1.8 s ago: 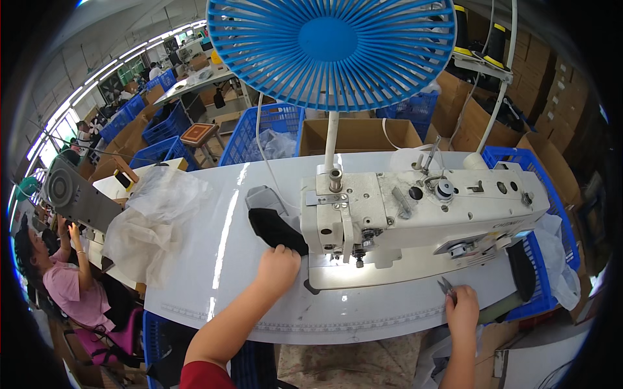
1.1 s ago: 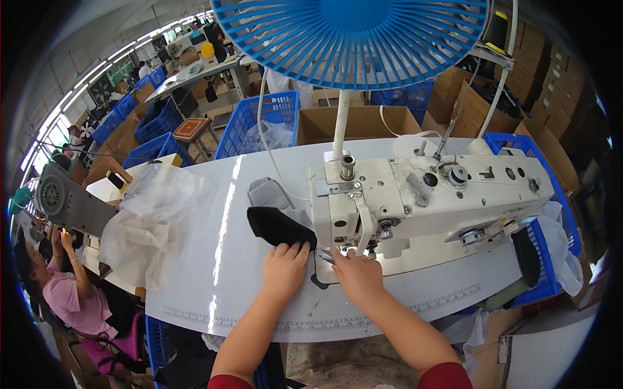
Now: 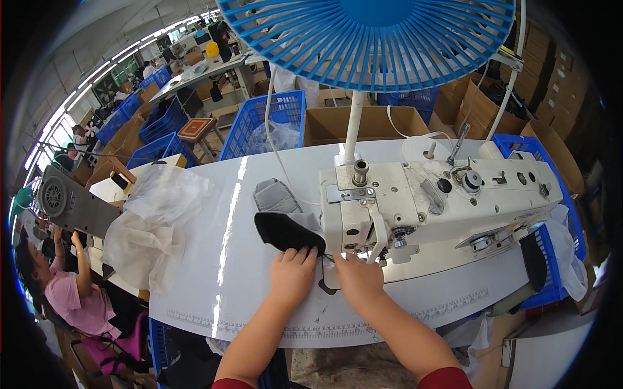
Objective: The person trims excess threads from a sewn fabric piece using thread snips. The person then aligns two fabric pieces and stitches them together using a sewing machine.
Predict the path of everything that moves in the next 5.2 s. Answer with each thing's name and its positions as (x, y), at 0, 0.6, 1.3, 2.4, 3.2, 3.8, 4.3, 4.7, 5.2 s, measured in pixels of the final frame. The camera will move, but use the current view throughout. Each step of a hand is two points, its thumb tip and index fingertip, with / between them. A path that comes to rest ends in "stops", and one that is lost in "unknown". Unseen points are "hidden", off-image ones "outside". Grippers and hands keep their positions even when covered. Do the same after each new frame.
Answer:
sewn grey and black fabric bootie: (285, 224) (249, 295) (287, 331) (296, 340) (280, 368) (283, 360) stops
orange-handled thread snips: (334, 258) (352, 309) (371, 293) (405, 306) (343, 377) (326, 373) (330, 386) outside (353, 374)
left hand: (309, 264)/(314, 249) (209, 325)/(212, 294) (244, 357)/(246, 326) (216, 354)/(236, 322) (279, 335)/(265, 335) (283, 334)/(271, 331) stops
right hand: (342, 270)/(339, 257) (346, 316)/(342, 295) (358, 304)/(354, 286) (385, 327)/(387, 306) (337, 388)/(333, 374) (313, 385)/(318, 377) outside/(319, 385) outside outside/(342, 373)

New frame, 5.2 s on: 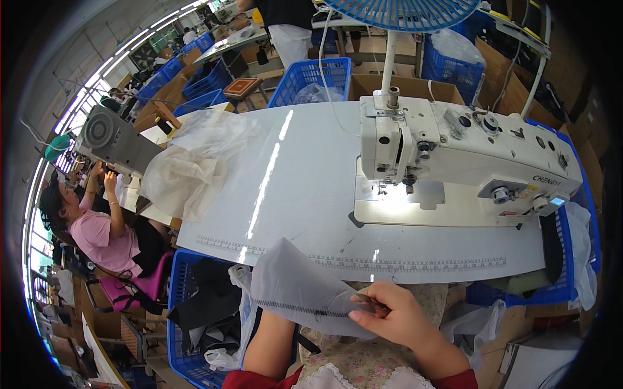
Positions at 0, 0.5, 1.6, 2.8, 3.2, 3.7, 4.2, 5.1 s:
sewn grey and black fabric bootie: (302, 292) (292, 290) (316, 278) (333, 274) (337, 274) (337, 274) (341, 274) (336, 271)
orange-handled thread snips: (369, 304) (375, 286) (362, 203) (384, 303) (385, 306) (383, 305) (393, 291) (376, 321)
left hand: (309, 263)/(295, 258) (230, 269)/(253, 245) (301, 304)/(315, 277) (333, 287)/(343, 280) (339, 288)/(346, 281) (338, 288)/(348, 282) (350, 294)/(351, 283) (349, 300)/(350, 286)
right hand: (352, 319)/(358, 302) (354, 305)/(365, 282) (335, 223)/(341, 196) (372, 314)/(374, 295) (371, 315)/(375, 297) (371, 314)/(376, 297) (372, 299)/(377, 303) (367, 316)/(371, 304)

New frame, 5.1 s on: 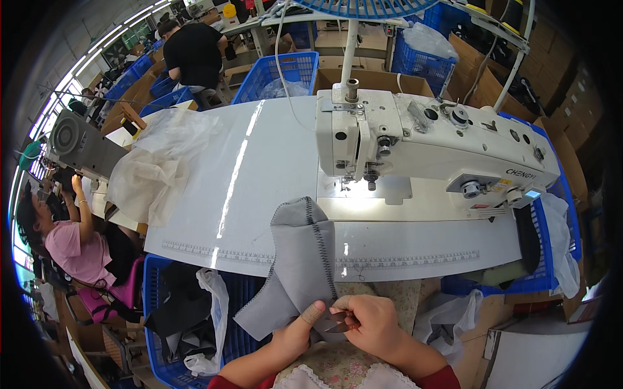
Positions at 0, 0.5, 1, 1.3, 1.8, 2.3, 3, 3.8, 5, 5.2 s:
sewn grey and black fabric bootie: (300, 272) (297, 273) (300, 272) (297, 270) (296, 270) (300, 271) (301, 271) (303, 271) (309, 274) (314, 276)
orange-handled thread snips: (344, 323) (345, 326) (362, 311) (371, 313) (352, 335) (349, 352) (344, 318) (350, 306) (388, 306) (375, 312)
left hand: (315, 302)/(316, 287) (318, 305)/(324, 298) (316, 301)/(314, 283) (310, 296)/(319, 284) (309, 297)/(319, 286) (310, 297)/(316, 283) (315, 300)/(319, 287) (316, 303)/(322, 288) (312, 297)/(323, 287) (311, 293)/(327, 286)
right hand: (334, 318)/(337, 306) (343, 316)/(342, 304) (342, 321)/(344, 319) (346, 318)/(348, 312) (340, 330)/(336, 321) (339, 356)/(338, 339) (346, 323)/(342, 302) (355, 313)/(354, 289) (364, 319)/(368, 290) (357, 327)/(359, 296)

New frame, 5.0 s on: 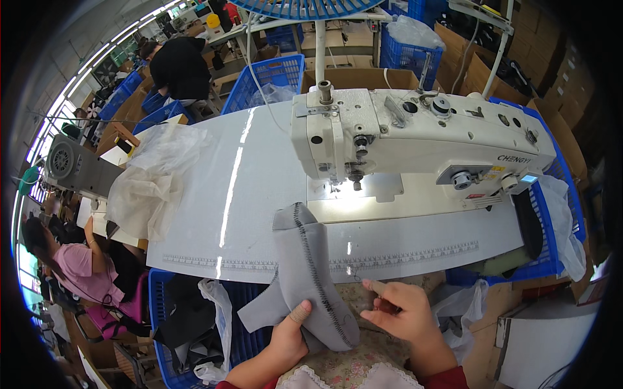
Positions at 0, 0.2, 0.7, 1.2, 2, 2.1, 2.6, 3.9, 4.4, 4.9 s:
sewn grey and black fabric bootie: (304, 278) (309, 279) (310, 280) (312, 282) (316, 283) (317, 283) (318, 283) (322, 281) (316, 279) (303, 277)
orange-handled thread snips: (384, 306) (371, 313) (361, 313) (360, 311) (371, 301) (367, 304) (365, 306) (357, 306) (376, 303) (373, 308)
right hand: (360, 320)/(362, 291) (354, 328)/(354, 298) (350, 325)/(349, 306) (347, 325)/(347, 307) (359, 315)/(361, 294) (356, 315)/(358, 293) (354, 319)/(356, 297) (354, 314)/(357, 299) (356, 313)/(361, 293) (351, 320)/(358, 313)

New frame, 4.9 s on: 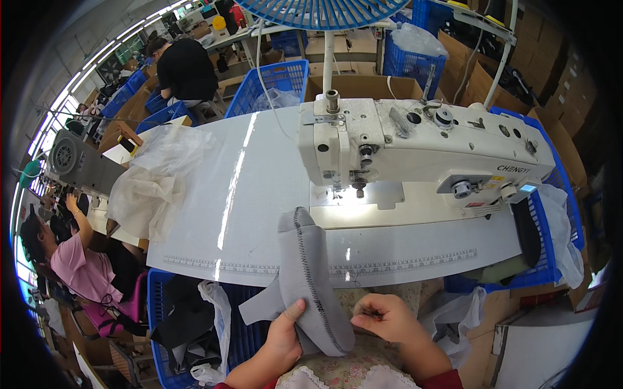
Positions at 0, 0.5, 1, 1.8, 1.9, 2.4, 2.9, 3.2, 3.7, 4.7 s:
sewn grey and black fabric bootie: (304, 282) (303, 285) (293, 286) (277, 283) (269, 283) (265, 281) (278, 282) (291, 284) (286, 286) (298, 83)
orange-handled thread snips: (372, 313) (372, 315) (378, 285) (373, 274) (369, 249) (351, 284) (361, 280) (350, 248) (365, 234) hidden
left hand: (302, 299)/(314, 291) (294, 302)/(309, 291) (284, 302)/(299, 291) (262, 298)/(278, 281) (254, 298)/(269, 281) (245, 299)/(264, 278) (269, 310)/(277, 286) (289, 311)/(288, 286) (285, 317)/(271, 287) (289, 108)/(291, 94)
right hand: (350, 324)/(357, 317) (360, 326)/(354, 318) (378, 287)/(372, 274) (364, 283)/(367, 271) (362, 249)/(367, 235) (341, 290)/(342, 282) (343, 282)/(348, 281) (328, 251)/(337, 258) (343, 239)/(344, 247) (363, 237)/(362, 233)

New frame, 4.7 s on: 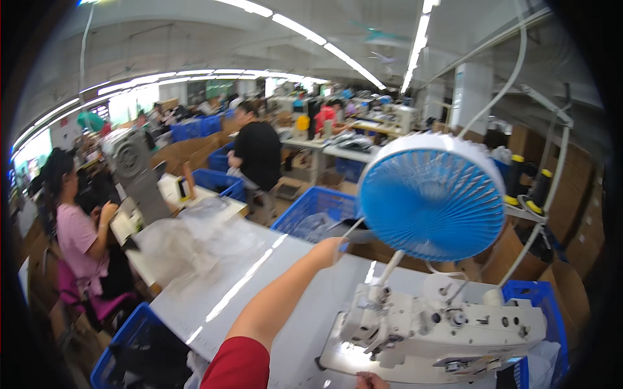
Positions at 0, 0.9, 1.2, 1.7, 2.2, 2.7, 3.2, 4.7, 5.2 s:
orange-handled thread snips: hidden (365, 374) (363, 375) (352, 375) (353, 377) (350, 379) (352, 380) outside outside
black cut fabric panel: (151, 357) (144, 361) (150, 356) (130, 299) (242, 296) (265, 361) (278, 367) (273, 374) (271, 376)
black and grey sole-shaped fabric piece: outside outside outside outside outside outside outside (524, 376) outside
left hand: (341, 254)/(347, 242) (181, 380)/(181, 364) (182, 381)/(183, 365) (110, 303)/(108, 303) (214, 324)/(231, 313) (229, 385)/(233, 373) (297, 385)/(315, 369) (306, 387)/(321, 369) (307, 388)/(320, 370)
right hand: (358, 379)/(358, 376) (358, 375)/(360, 369) (359, 378)/(362, 373) (348, 381)/(354, 378) (347, 382)/(354, 380) (346, 384)/(351, 376) (348, 386)/(354, 377) (534, 376)/(536, 373) unknown

